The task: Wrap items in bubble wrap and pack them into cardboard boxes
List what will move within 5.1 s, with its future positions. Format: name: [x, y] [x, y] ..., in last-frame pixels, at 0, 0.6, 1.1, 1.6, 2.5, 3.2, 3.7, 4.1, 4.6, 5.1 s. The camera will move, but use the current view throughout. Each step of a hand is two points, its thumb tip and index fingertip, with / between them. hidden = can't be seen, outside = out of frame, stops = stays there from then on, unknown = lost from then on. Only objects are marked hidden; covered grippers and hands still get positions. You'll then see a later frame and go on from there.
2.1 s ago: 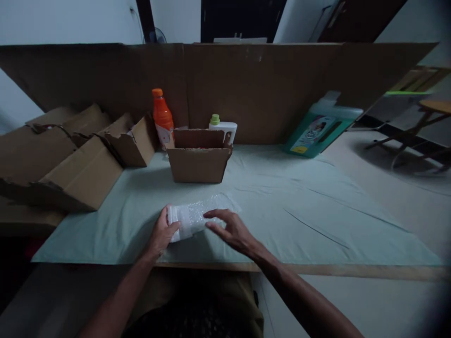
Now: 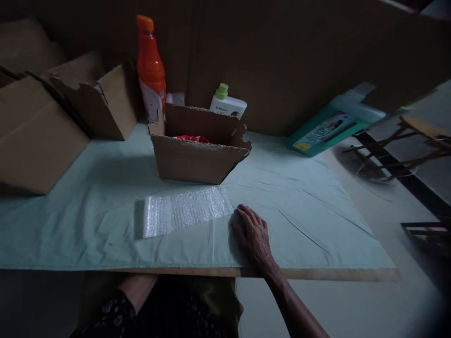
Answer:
cardboard box with red packet: [197, 147] [197, 147] [197, 147] [204, 148] [203, 141] [203, 141] [203, 133] stops
long bubble wrap strip: [186, 211] [186, 211] [186, 211] [186, 211] [182, 216] [187, 229] [187, 229] [190, 228] [184, 234] [181, 228]
right hand: [235, 223]/[234, 211] [234, 223]/[234, 211] [235, 230]/[231, 220] [220, 175]/[223, 170] [217, 200]/[218, 201] [229, 215]/[231, 203] [219, 172]/[222, 162] [195, 187]/[193, 186] [186, 189]/[183, 179] [210, 281]/[193, 270]

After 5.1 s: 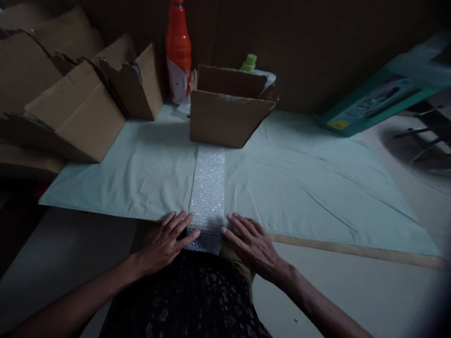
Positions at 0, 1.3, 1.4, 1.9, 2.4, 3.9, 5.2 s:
cardboard box with red packet: [229, 108] [229, 108] [229, 108] [229, 108] [229, 108] [229, 108] [221, 137]
long bubble wrap strip: [208, 197] [207, 186] [206, 185] [205, 190] [208, 195] [214, 217] hidden
left hand: [177, 240]/[198, 232] [196, 207]/[200, 198] [198, 208]/[200, 198] [196, 207]/[196, 197] [195, 203]/[195, 192] [213, 218]/[217, 216] [199, 143]/[209, 147]
right hand: [235, 239]/[220, 228] [218, 218]/[213, 210] [217, 217]/[210, 212] [214, 218]/[210, 209] [212, 218]/[210, 206] [222, 213]/[217, 200] [240, 132]/[242, 137]

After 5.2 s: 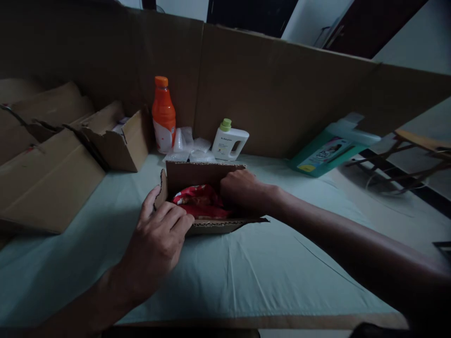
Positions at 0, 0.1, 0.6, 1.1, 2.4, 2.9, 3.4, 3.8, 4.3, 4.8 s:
cardboard box with red packet: [206, 200] [205, 200] [206, 202] [233, 194] hidden hidden hidden [340, 184] stops
cardboard box with tissue packs: [120, 138] [120, 138] [120, 138] [120, 138] [120, 138] [120, 138] [120, 138] [128, 136] [125, 137] [126, 182]
right hand: [224, 191]/[226, 194] [222, 192]/[224, 196] [268, 214]/[266, 200] [251, 222]/[255, 220] unknown

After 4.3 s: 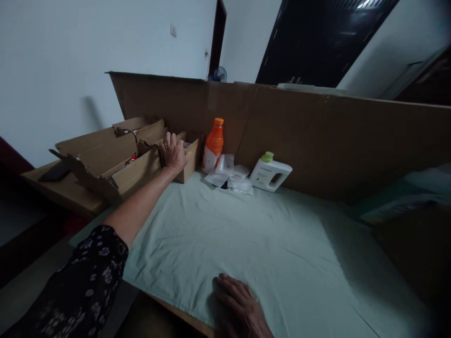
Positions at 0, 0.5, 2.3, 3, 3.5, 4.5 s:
cardboard box with tissue packs: [183, 157] [180, 189] [242, 229] [230, 220] [239, 205] [244, 205]
bubble wrap sheet: hidden hidden [220, 174] [290, 259] [284, 254] [215, 266]
left hand: [188, 153]/[185, 148] [189, 185]/[191, 187] [202, 234]/[199, 208] [207, 233]/[201, 215] [213, 224]/[210, 205] [191, 249]/[194, 227]
right hand: [225, 321]/[212, 296] [227, 316]/[216, 295] [221, 174]/[220, 170] [279, 272]/[279, 250] [278, 249]/[278, 231] [247, 278]/[248, 275]

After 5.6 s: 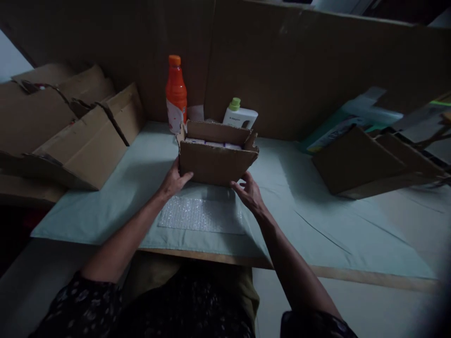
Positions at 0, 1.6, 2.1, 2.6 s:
cardboard box with tissue packs: [216, 156] [215, 170] stops
bubble wrap sheet: [201, 213] [214, 149] [212, 156] [214, 157]
left hand: [190, 172]/[182, 155] [174, 145]/[180, 147] [181, 154]/[182, 158] unknown
right hand: [232, 182]/[238, 169] [252, 149]/[251, 151] [244, 157]/[242, 158] [233, 154]/[229, 162]

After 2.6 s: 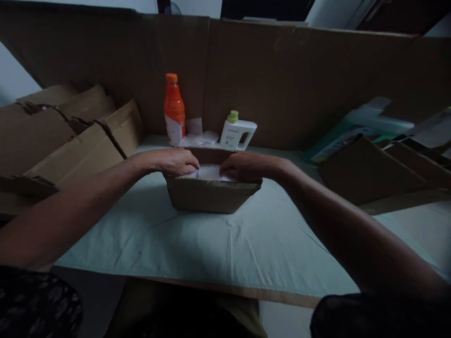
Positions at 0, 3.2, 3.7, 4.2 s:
cardboard box with snack bag: [74, 160] [74, 160] [78, 172] [158, 228]

